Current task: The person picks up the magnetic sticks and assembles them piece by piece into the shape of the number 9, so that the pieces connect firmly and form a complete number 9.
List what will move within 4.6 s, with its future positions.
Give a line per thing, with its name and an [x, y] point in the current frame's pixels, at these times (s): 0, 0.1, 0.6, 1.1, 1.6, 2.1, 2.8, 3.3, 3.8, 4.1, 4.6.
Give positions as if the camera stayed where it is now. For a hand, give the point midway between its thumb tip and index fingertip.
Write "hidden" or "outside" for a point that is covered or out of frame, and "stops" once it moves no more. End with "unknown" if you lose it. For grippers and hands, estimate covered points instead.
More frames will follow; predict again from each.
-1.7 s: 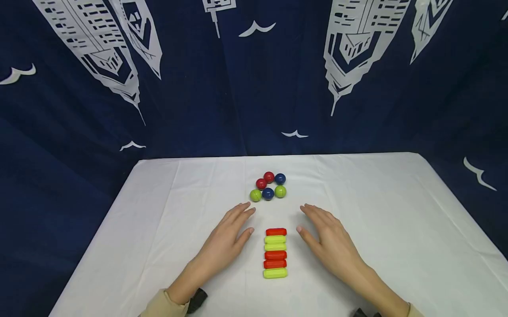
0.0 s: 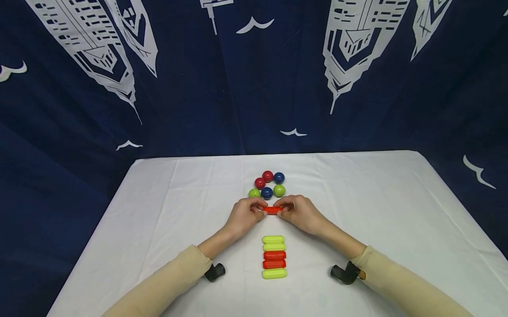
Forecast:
green magnetic ball: [279, 190] [279, 190] [279, 190] [279, 191] [288, 202] [288, 206] [289, 205] stops
left hand: [272, 210] [272, 209] [273, 209] [273, 209] [273, 209] [269, 206] [262, 194] [264, 201] [264, 209] [272, 230] [280, 238]
right hand: [282, 211] [283, 211] [290, 199] [285, 191] [293, 204] [293, 207] [293, 207] [294, 204] stops

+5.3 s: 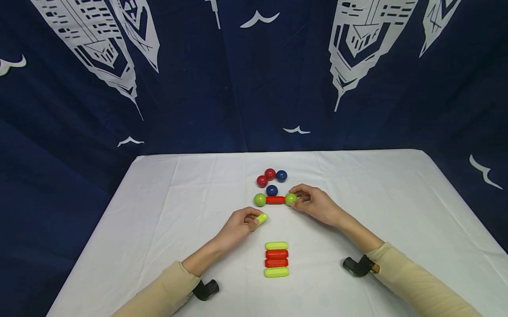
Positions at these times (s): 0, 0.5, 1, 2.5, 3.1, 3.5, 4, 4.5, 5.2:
yellow-green magnetic stick: [259, 221] [256, 210] [254, 210] [261, 212] stops
blue magnetic ball: [271, 190] [271, 190] [271, 190] [271, 190] [275, 189] [272, 187] [258, 191] [258, 225] [261, 228]
left hand: [266, 219] [258, 208] [257, 207] [264, 188] [280, 188] [278, 185] [263, 190] [264, 224] [269, 227]

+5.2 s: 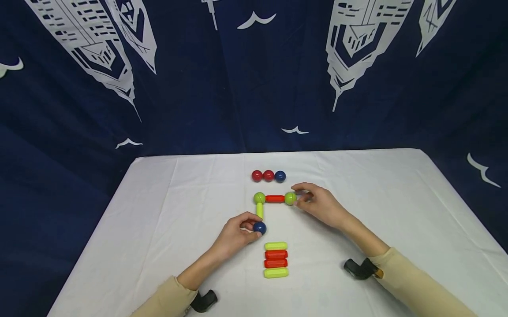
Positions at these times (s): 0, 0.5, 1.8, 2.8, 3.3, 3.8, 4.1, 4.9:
yellow-green magnetic stick: [275, 246] [275, 246] [277, 228] stops
red magnetic stick: [276, 254] [276, 254] [276, 254] [274, 253] [281, 242] [294, 211] stops
right hand: [299, 196] [287, 237] [286, 228] [281, 248] [285, 243] [300, 211] [300, 208] [304, 222]

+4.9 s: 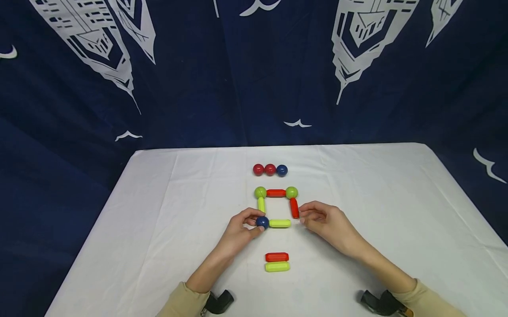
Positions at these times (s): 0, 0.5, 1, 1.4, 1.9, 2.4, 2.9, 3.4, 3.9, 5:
blue magnetic ball: [282, 170] [282, 170] [282, 170] [282, 170] [281, 171] [288, 169] [298, 195] [297, 222] stops
right hand: [306, 217] [284, 249] [277, 227] [283, 186] [285, 171] [291, 169] [301, 197] [300, 226] [299, 213] [295, 218]

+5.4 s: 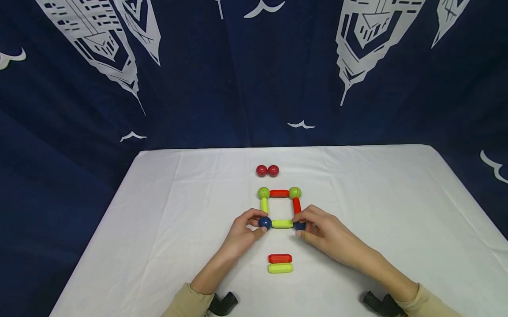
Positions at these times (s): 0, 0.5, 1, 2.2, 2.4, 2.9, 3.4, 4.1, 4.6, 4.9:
red magnetic stick: [279, 258] [279, 258] [290, 249] [303, 241] stops
red magnetic ball: [273, 171] [273, 171] [273, 171] [273, 171] [273, 171] [273, 171] [274, 171] [302, 189] [318, 242] [312, 264]
right hand: [300, 230] [285, 256] [296, 251] [317, 210] [312, 191] [287, 170] [279, 172] [306, 189] [323, 243] [313, 262]

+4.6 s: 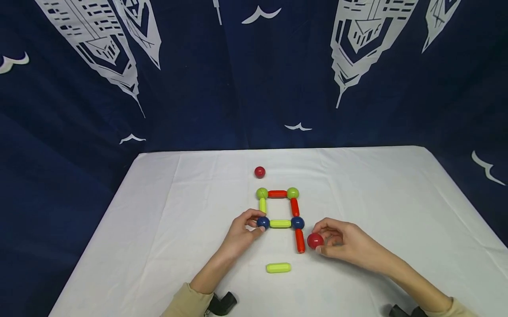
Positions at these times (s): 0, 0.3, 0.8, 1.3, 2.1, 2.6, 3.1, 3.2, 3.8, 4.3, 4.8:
red magnetic ball: [315, 240] [309, 262] [304, 261] stops
red magnetic ball: [260, 172] [260, 172] [260, 172] [260, 172] [260, 172] [260, 172] [260, 172] [260, 172] [260, 172] [249, 176] [249, 210]
left hand: [271, 222] [271, 222] [270, 222] [278, 253] [285, 261] [277, 244] [255, 200] [255, 193] [266, 170] [256, 175] [258, 210]
right hand: [320, 242] [310, 260] stops

